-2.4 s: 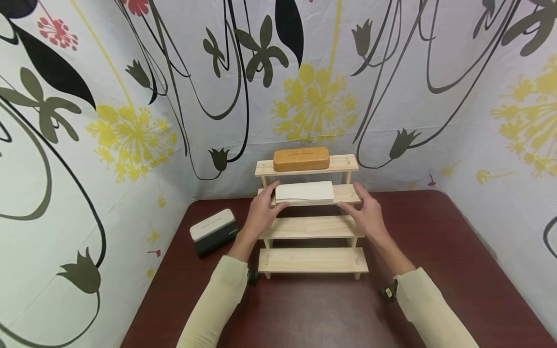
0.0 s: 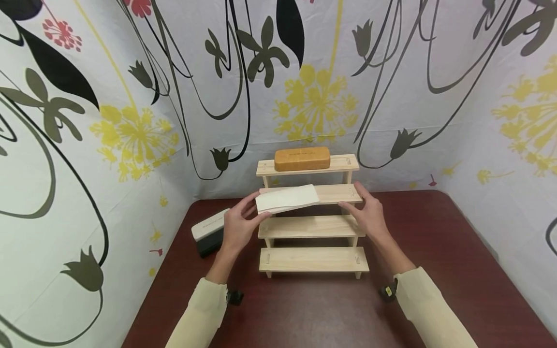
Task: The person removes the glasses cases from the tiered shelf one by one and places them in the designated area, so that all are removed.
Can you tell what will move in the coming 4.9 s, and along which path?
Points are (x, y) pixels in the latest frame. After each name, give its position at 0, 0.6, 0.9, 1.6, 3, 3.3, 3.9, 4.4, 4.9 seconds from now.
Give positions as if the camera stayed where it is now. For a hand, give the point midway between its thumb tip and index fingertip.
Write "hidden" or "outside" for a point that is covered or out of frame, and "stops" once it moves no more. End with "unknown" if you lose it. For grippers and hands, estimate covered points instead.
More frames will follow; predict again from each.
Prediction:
white rectangular glasses case: (287, 199) (268, 208) (259, 211) (236, 219) (228, 244) (227, 247) (225, 250) stops
left hand: (270, 203) (250, 213) (243, 217) (220, 226) (215, 251) (214, 253) (212, 256) (209, 258) (208, 258)

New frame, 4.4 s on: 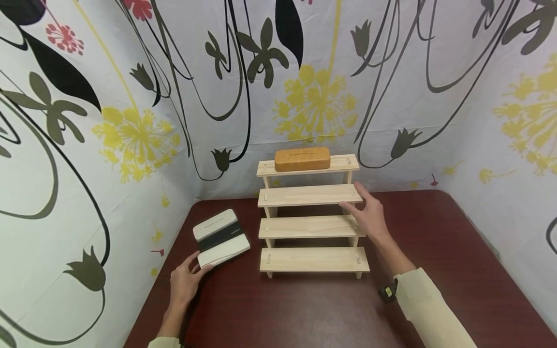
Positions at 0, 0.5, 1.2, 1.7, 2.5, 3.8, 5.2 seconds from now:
white rectangular glasses case: (224, 251) (223, 252) (222, 253) (212, 260) stops
left hand: (210, 258) (209, 259) (208, 258) (204, 253) (209, 235) (254, 187) (284, 162)

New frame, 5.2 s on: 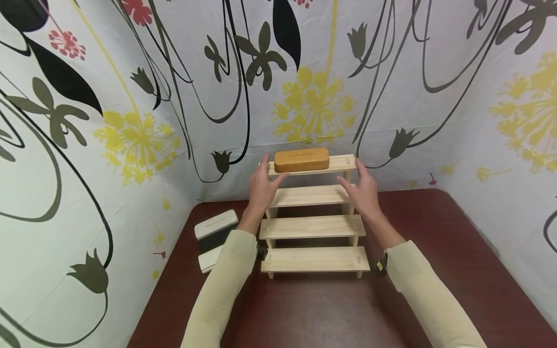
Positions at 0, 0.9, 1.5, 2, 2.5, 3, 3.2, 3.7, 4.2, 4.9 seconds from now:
orange-brown glasses case: (301, 159) (302, 160) (302, 159) (300, 161) (297, 164) (294, 168) (294, 170) (290, 174) (280, 183) (262, 201)
left hand: (283, 163) (288, 157) (288, 159) (286, 161) (283, 165) (280, 170) (279, 172) (275, 177) (264, 187) (246, 206)

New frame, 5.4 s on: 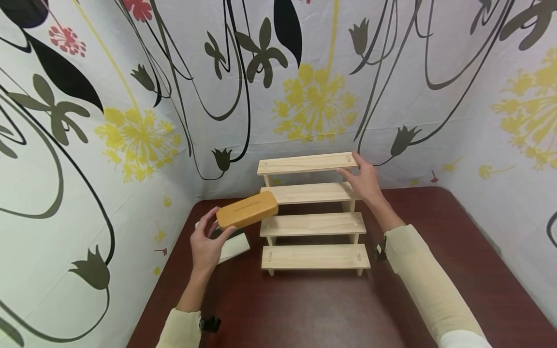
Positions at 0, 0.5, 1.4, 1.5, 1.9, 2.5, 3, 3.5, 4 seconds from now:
orange-brown glasses case: (247, 211) (241, 220) (237, 235) (236, 236) (232, 240) (228, 251) (229, 261) stops
left hand: (232, 217) (225, 228) (222, 243) (221, 244) (217, 248) (214, 258) (216, 265) stops

